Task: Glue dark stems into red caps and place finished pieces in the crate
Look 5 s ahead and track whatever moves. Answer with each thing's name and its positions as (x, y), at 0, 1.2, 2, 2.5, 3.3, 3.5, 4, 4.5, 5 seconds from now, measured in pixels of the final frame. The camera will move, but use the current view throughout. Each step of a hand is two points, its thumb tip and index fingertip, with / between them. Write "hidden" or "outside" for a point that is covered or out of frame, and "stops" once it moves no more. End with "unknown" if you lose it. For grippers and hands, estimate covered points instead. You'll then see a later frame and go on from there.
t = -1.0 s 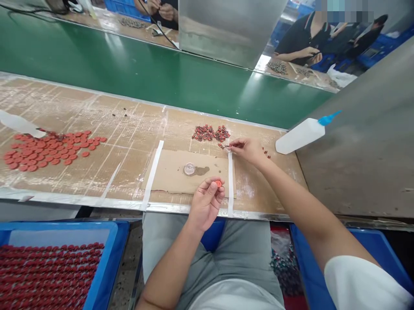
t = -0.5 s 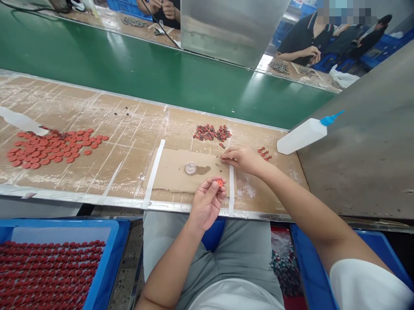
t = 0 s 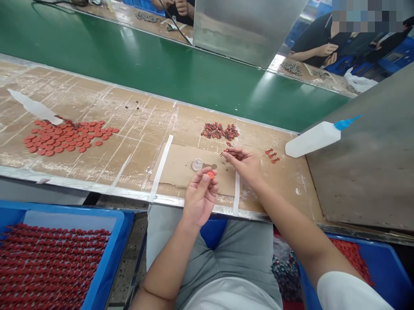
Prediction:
red round cap: (211, 175) (178, 163) (207, 170) (206, 170) (206, 169) (206, 169) (205, 170) (212, 173) (217, 175)
dark stem with red tip: (223, 153) (200, 158) (216, 159) (213, 167) (211, 167) (211, 166) (210, 168) (217, 170) (222, 172)
left hand: (207, 175)/(208, 170) (177, 166)/(176, 160) (205, 172)/(205, 166) (205, 172)/(205, 167) (204, 172)/(203, 167) (204, 172)/(204, 167) (205, 173)/(205, 168) (211, 175)/(210, 169) (215, 176)/(215, 172)
right hand: (225, 155)/(225, 150) (203, 161)/(200, 156) (218, 161)/(218, 155) (216, 173)/(217, 166) (213, 174)/(213, 168) (213, 175)/(214, 167) (212, 175)/(211, 167) (218, 176)/(218, 169) (223, 177)/(222, 171)

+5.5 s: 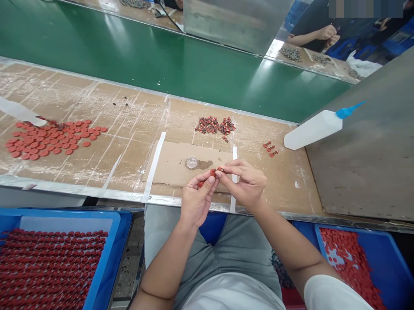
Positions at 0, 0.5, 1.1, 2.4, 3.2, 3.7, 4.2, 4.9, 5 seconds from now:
red round cap: (213, 173) (223, 178) (227, 179) (277, 161) (273, 160) stops
dark stem with red tip: (219, 171) (230, 176) (233, 177) (282, 159) (277, 157) stops
red round cap: hidden hidden hidden (222, 189) (223, 189) (225, 190) (232, 185) stops
left hand: (213, 178)/(210, 172) (225, 183)/(221, 180) (229, 184)/(225, 181) (220, 180)/(233, 176) (220, 179)/(233, 174) (219, 179)/(235, 175) (222, 180)/(234, 176) (230, 182)/(236, 178) (228, 182)/(231, 174)
right hand: (219, 175)/(219, 169) (228, 182)/(231, 176) (232, 182)/(235, 176) (282, 161)/(285, 157) (276, 169)/(278, 163) (227, 197)/(224, 187) (234, 190)/(233, 175) (236, 190)/(230, 171) (236, 189)/(231, 168)

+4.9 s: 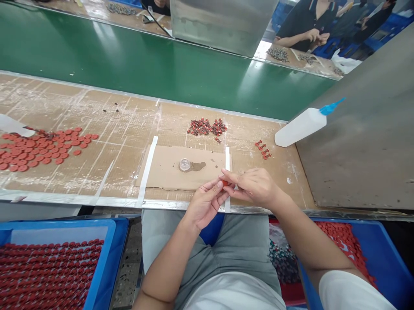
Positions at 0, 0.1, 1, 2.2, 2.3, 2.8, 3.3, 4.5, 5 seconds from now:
red round cap: (224, 183) (223, 181) (219, 180) (214, 180) (214, 181) (204, 175) (202, 174) stops
dark stem with red tip: (217, 140) (217, 140) (211, 139) (185, 157) (184, 158) (205, 148) (207, 169) (204, 170) (204, 172)
left hand: (222, 182)/(227, 178) (220, 182)/(223, 174) (217, 183)/(219, 175) (213, 183)/(216, 175) (213, 183)/(215, 175) (203, 178)/(203, 169) (200, 177)/(201, 169) stops
right hand: (229, 190)/(222, 172) (228, 189)/(222, 168) (209, 140)/(211, 136) (186, 160)/(185, 156) (185, 160)/(184, 157) (208, 147)/(208, 144) (209, 176)/(212, 167) (208, 176)/(209, 168) (207, 178)/(208, 170)

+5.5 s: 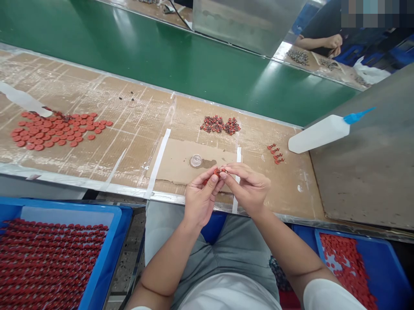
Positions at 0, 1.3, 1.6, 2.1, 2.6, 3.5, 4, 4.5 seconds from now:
red round cap: (217, 172) (223, 174) (223, 174) (229, 175) (285, 169) (281, 166) stops
dark stem with red tip: (223, 170) (230, 173) (230, 171) (237, 171) (290, 168) (286, 164) stops
red round cap: hidden hidden hidden (214, 181) (229, 185) (233, 184) (232, 186) (240, 183)
left hand: (217, 176)/(215, 168) (225, 180)/(220, 176) (224, 180)/(220, 174) (224, 178)/(221, 169) (223, 178)/(233, 174) (223, 178)/(235, 172) (223, 179)/(235, 172) (233, 182)/(238, 175)
right hand: (223, 177)/(225, 171) (229, 180)/(234, 170) (228, 179)/(232, 170) (237, 175)/(240, 168) (289, 170)/(292, 167) (285, 167)/(290, 164) (238, 195)/(236, 185) (245, 187)/(245, 178)

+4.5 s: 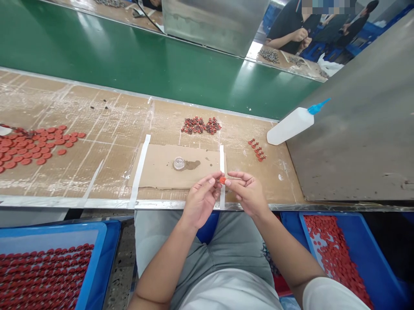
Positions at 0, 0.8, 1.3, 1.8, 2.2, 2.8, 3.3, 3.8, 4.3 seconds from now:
red round cap: (222, 180) (207, 173) (208, 175) (208, 174) (208, 174) (208, 175) (208, 178) (207, 177) (204, 175)
dark stem with red tip: hidden hidden hidden hidden (217, 120) (207, 122) (181, 155) (179, 156) (185, 148)
left hand: (214, 180)/(219, 173) (206, 176)/(206, 170) (207, 176)/(208, 170) (207, 176)/(208, 170) (208, 177)/(209, 170) (207, 177)/(208, 170) (206, 181)/(207, 172) (206, 180)/(208, 172) (202, 178)/(204, 171)
right hand: (227, 183)/(228, 174) (228, 149)/(226, 148) (219, 132)/(217, 126) (216, 123)/(219, 120) (217, 121)/(217, 123) (208, 123)/(210, 119) (184, 154)/(182, 149) (181, 156)/(178, 154) (186, 149)/(187, 144)

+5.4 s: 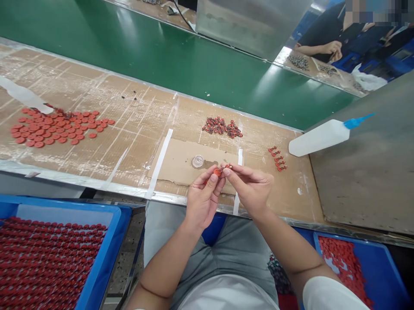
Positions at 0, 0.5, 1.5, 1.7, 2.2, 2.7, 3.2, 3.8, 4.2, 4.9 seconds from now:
red round cap: (217, 172) (216, 172) (216, 170) (217, 171) (217, 171) (218, 172) (223, 175) (228, 175) (227, 176) (286, 177)
dark stem with red tip: (226, 167) (224, 168) (222, 169) (223, 169) (223, 170) (224, 170) (231, 173) (235, 173) (236, 171) (292, 176)
red round cap: hidden hidden hidden hidden hidden hidden hidden hidden (214, 184) (230, 188)
left hand: (216, 175)/(215, 167) (216, 175)/(214, 167) (215, 177)/(214, 168) (216, 176)/(214, 167) (217, 175)/(214, 169) (218, 176)/(216, 172) (224, 178)/(221, 176) (228, 181)/(225, 176) (228, 181)/(224, 176) (228, 179)/(238, 176)
right hand: (226, 173)/(230, 165) (224, 174)/(228, 166) (220, 177)/(223, 168) (222, 177)/(224, 170) (223, 177)/(225, 168) (223, 176)/(225, 169) (227, 177)/(230, 172) (232, 179)/(235, 171) (232, 176)/(233, 170) (290, 179)/(294, 176)

